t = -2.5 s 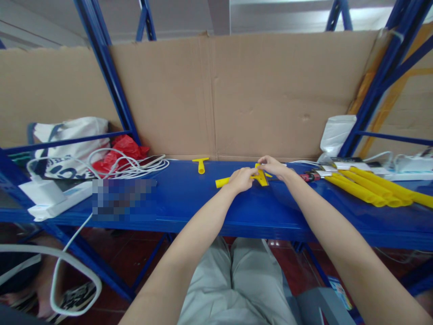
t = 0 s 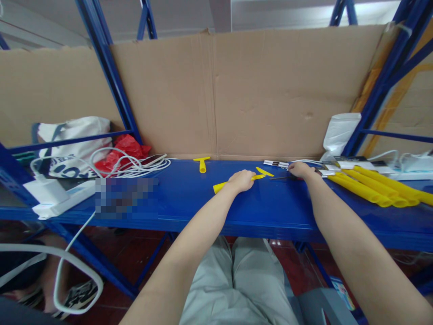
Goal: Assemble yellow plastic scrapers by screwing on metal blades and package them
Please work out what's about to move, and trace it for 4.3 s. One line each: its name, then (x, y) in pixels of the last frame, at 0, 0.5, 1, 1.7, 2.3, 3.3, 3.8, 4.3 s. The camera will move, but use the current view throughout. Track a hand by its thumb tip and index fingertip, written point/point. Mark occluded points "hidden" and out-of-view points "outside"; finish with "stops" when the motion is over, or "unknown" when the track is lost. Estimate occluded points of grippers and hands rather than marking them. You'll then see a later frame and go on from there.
yellow plastic scraper: (237, 182) (236, 180) (237, 164) (240, 182) (240, 182) (238, 182) (236, 183) (234, 182)
red and black screwdriver: (296, 177) (296, 177) (296, 177) (296, 177) (296, 177) (296, 177) (287, 175) (273, 164)
left hand: (252, 180)/(255, 178) (252, 175)/(256, 172) (244, 150)/(243, 153) (252, 171)/(253, 171) (254, 171)/(254, 171) (249, 170)/(250, 169) (245, 171)/(245, 170) (241, 172)/(244, 170)
right hand: (289, 169)/(285, 171) (284, 172)/(283, 172) (279, 171)/(277, 172) (257, 167)/(257, 164) (256, 170)/(255, 165) unknown

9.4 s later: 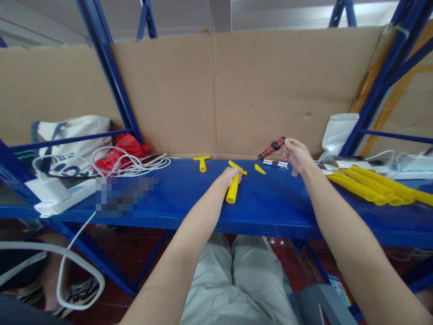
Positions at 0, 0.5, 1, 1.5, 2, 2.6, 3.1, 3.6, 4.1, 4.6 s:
red and black screwdriver: (270, 150) (271, 151) (272, 150) (271, 148) (271, 149) (271, 151) (277, 157) (254, 173) stops
left hand: (242, 172)/(245, 171) (242, 172)/(245, 171) (240, 168)/(243, 167) (240, 168)/(242, 166) (240, 168)/(242, 166) (241, 169)/(243, 167) (242, 168)/(244, 167) (243, 166)/(244, 162) (245, 174)/(249, 165) (247, 174)/(254, 164)
right hand: (281, 137)/(285, 142) (282, 136)/(285, 143) (284, 134)/(288, 142) (283, 136)/(288, 142) (284, 134)/(285, 141) (280, 137)/(287, 144) (285, 142)/(294, 147) (260, 176)/(265, 171) (264, 170)/(263, 169) (287, 171)/(281, 167)

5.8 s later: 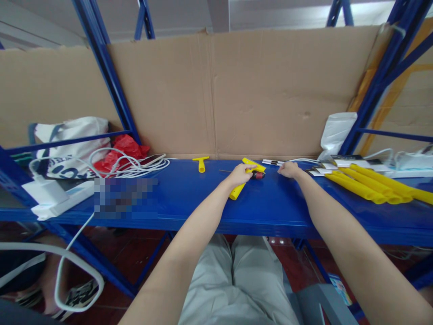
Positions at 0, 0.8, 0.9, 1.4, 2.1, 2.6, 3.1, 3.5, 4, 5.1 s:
left hand: (250, 174)/(257, 166) (250, 173)/(256, 164) (250, 173)/(256, 164) (249, 171)/(254, 162) (245, 176)/(257, 163) (241, 172)/(251, 156) (242, 177)/(249, 161) (242, 177)/(251, 161) (249, 180)/(250, 159) (257, 177)/(255, 159)
right hand: (276, 171)/(275, 171) (259, 166)/(258, 167) (259, 165)/(258, 166) (259, 164)/(258, 165) (260, 159)/(261, 163) (291, 172)/(287, 169) (285, 168)/(283, 167) (283, 168)/(284, 168) (281, 171)/(279, 170) (258, 162)/(262, 159)

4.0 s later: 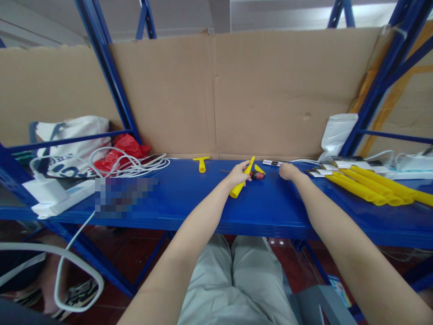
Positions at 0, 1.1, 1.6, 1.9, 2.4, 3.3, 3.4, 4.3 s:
red and black screwdriver: (255, 175) (255, 175) (255, 175) (255, 175) (259, 171) (252, 169) (255, 164) (274, 150)
left hand: (250, 180)/(251, 159) (257, 177)/(256, 160) (257, 179)/(258, 160) (257, 177)/(260, 159) (259, 177)/(262, 159) (241, 168)/(233, 158) (241, 168)/(233, 158) (243, 175)/(241, 163)
right hand: (282, 172)/(279, 171) (259, 162)/(263, 159) (258, 162)/(261, 159) (259, 161)/(258, 160) (258, 159)/(261, 164) (258, 168)/(265, 170) (262, 160)/(269, 163) (288, 135)/(293, 143)

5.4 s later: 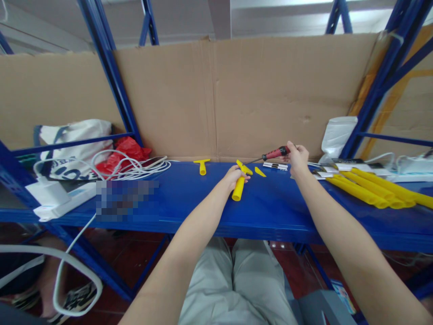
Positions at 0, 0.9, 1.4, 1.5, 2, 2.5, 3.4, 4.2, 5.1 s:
right hand: (287, 140)/(292, 147) (287, 138)/(292, 146) (286, 146)/(283, 145) (286, 146)/(283, 145) (286, 134)/(286, 143) stops

